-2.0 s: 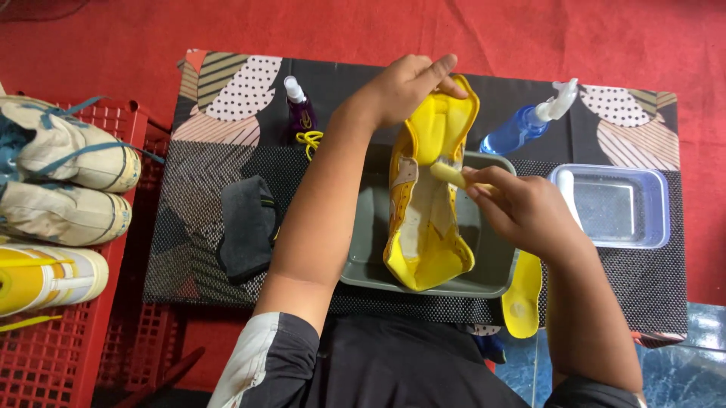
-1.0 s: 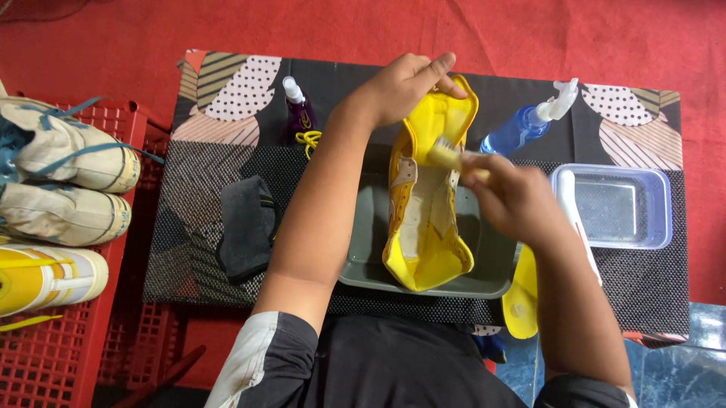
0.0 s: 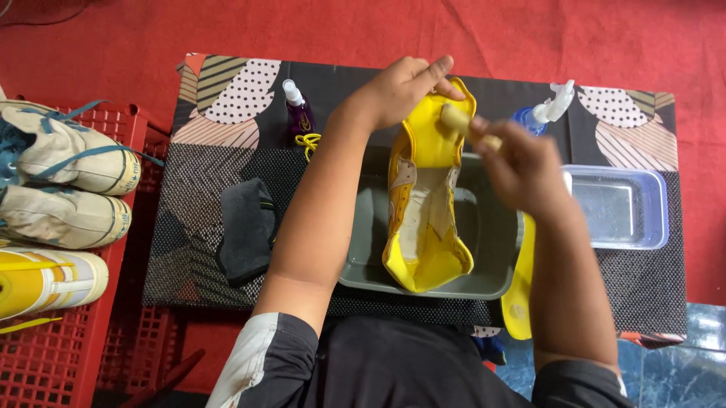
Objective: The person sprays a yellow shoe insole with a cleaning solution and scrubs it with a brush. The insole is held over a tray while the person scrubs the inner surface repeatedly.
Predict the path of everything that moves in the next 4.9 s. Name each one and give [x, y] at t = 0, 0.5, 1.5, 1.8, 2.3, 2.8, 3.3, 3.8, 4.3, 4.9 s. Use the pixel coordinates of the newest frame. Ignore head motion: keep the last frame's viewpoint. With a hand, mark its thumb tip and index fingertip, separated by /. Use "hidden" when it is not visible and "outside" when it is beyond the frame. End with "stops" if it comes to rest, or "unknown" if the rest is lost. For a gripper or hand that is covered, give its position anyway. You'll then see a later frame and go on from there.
small pale yellow brush: [463, 124] [469, 118] [454, 164] [456, 157] [454, 125] [456, 116] [438, 172] [450, 155] [446, 136] [452, 127]
right hand: [483, 147]/[481, 132] [486, 146]/[485, 131] [479, 180]/[471, 165] [473, 178]/[472, 165] [474, 149]/[470, 132] [474, 140]/[467, 123] [459, 178]/[448, 163] [466, 175]/[465, 162] [461, 158]/[459, 143] [471, 149]/[471, 133]

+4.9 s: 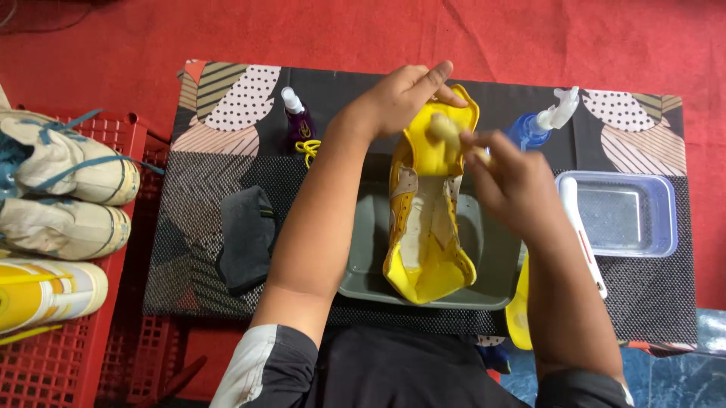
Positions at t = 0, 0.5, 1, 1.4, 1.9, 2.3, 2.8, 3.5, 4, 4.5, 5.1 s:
small pale yellow brush: [453, 135] [473, 117] [486, 127] [452, 175] [450, 175] [446, 189] [436, 177] [412, 170] [429, 139] [434, 129] [434, 148]
left hand: [451, 69]/[463, 105] [453, 70]/[457, 109] [452, 70]/[464, 104] [452, 70]/[461, 105] [452, 70]/[462, 106] [449, 69]/[461, 105] [435, 63]/[458, 105] [433, 55]/[460, 105] stops
right hand: [472, 157]/[472, 141] [487, 145]/[483, 129] [502, 153]/[498, 136] [481, 190]/[475, 173] [487, 188]/[476, 171] [473, 199]/[466, 187] [458, 189]/[447, 169] [444, 180]/[430, 162] [451, 158]/[446, 142] [454, 150]/[446, 136] [458, 161]/[450, 147]

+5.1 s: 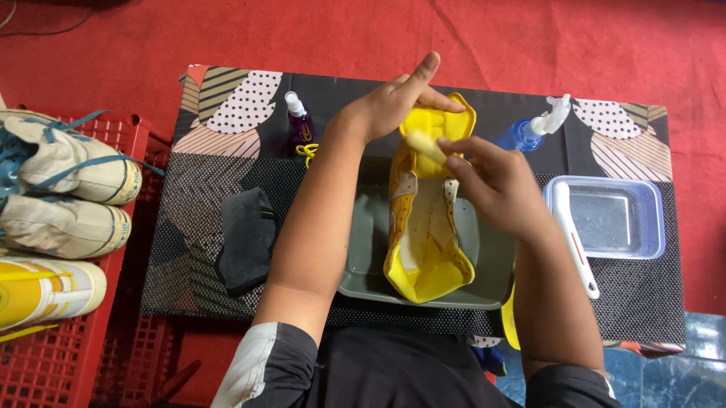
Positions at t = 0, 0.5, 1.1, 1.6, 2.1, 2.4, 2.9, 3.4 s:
small pale yellow brush: [432, 148] [426, 153] [449, 144] [445, 159] [451, 153] [487, 141] [449, 168] [444, 176]
left hand: [430, 56]/[458, 106] [429, 57]/[457, 106] [435, 61]/[459, 106] [438, 65]/[458, 107] [441, 68]/[461, 107] [443, 73]/[459, 109] [449, 78]/[458, 107] [451, 77]/[461, 108]
right hand: [455, 162]/[447, 148] [451, 166]/[443, 150] [463, 171]/[456, 157] [462, 183]/[454, 166] [469, 174]/[462, 158] [489, 176]/[484, 158] [473, 184]/[465, 167] [469, 188]/[460, 170]

